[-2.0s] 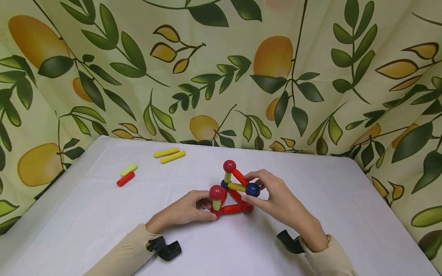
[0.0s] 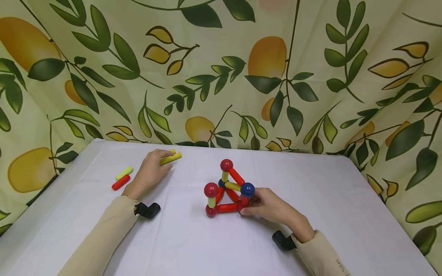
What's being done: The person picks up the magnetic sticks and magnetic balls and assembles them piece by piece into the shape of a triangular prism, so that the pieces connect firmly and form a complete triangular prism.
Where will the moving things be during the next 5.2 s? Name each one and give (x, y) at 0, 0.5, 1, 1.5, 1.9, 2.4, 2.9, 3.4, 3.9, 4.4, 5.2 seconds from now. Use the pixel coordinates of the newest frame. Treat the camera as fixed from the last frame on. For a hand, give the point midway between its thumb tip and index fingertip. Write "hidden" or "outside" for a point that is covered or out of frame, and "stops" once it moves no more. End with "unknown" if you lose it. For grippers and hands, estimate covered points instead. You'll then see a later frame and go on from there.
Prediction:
magnetic stick and ball structure: (228, 192) (228, 191) (228, 191) (228, 190) (229, 190) (233, 187) (236, 183) (237, 183) (235, 184) stops
long yellow magnetic stick: (171, 159) (179, 168) (183, 177) (186, 181) (190, 176) (194, 177) (202, 178) (212, 179) (229, 192) (234, 198) (234, 199)
left hand: (173, 161) (179, 169) (185, 179) (188, 184) (192, 177) (198, 173) (205, 175) (214, 175) (231, 190) (236, 198) (236, 201)
right hand: (242, 210) (242, 210) (243, 209) (243, 209) (242, 209) (245, 206) (248, 203) (248, 202) (244, 203) (243, 204) (241, 207)

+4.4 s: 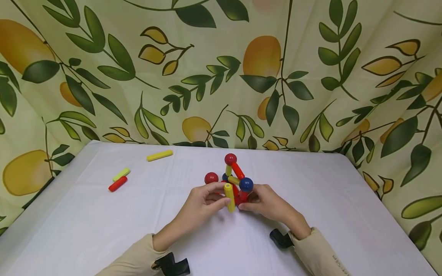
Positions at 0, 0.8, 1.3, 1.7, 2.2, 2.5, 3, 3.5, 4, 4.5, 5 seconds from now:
left hand: (233, 197) (233, 200) (231, 199) (231, 202) (231, 205) (231, 211) (208, 209) (217, 191) (215, 193) (199, 181) (175, 167)

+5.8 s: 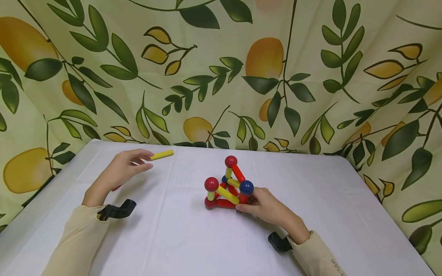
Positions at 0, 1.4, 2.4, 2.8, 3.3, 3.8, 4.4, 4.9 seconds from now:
short light green magnetic stick: hidden (123, 172) (138, 166) (147, 165) (164, 168) (184, 170) (203, 173) (218, 173)
left hand: (153, 162) (125, 171) (141, 167) (151, 166) (168, 170) (188, 172) (206, 175) (221, 175)

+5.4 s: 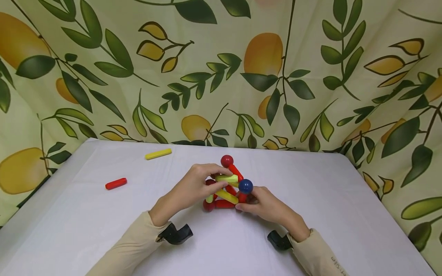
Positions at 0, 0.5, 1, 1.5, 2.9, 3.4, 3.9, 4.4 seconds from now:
magnetic stick and ball structure: (229, 188) (229, 188) (229, 187) (230, 188) (231, 197) stops
short light green magnetic stick: (227, 179) (229, 184) (229, 186) (233, 187) (244, 190) stops
left hand: (231, 182) (233, 189) (230, 191) (226, 187) (182, 160) (169, 157) (164, 158) (164, 160)
right hand: (238, 205) (237, 205) (237, 204) (240, 200) (248, 194) (251, 205) (244, 224) (241, 230)

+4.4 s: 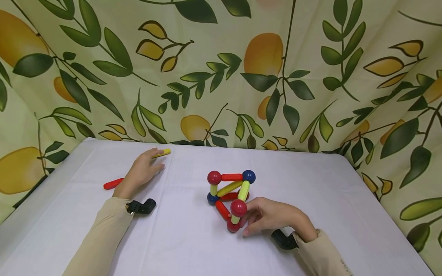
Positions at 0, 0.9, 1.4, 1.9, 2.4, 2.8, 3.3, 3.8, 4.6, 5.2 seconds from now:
magnetic stick and ball structure: (231, 197) (230, 195) (231, 191) (230, 185) (230, 181) stops
long yellow magnetic stick: (160, 153) (166, 167) (170, 177) (176, 172) (190, 164) (199, 162) (208, 160) (221, 170) (239, 188) (238, 191)
short light green magnetic stick: (244, 191) (244, 186) (245, 183) (242, 174) stops
left hand: (163, 160) (168, 167) (174, 174) (179, 168) (190, 159) (196, 156) (202, 153) (215, 163) (236, 185) (237, 189)
right hand: (241, 230) (241, 223) (242, 219) (245, 210) (245, 206) stops

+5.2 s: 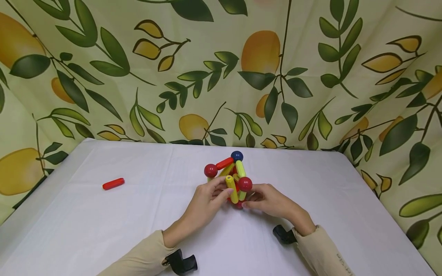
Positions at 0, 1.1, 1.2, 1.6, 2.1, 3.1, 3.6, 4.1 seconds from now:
left hand: (235, 188) (229, 186) (228, 186) (228, 188) (228, 196) (215, 185) (217, 189) (218, 192)

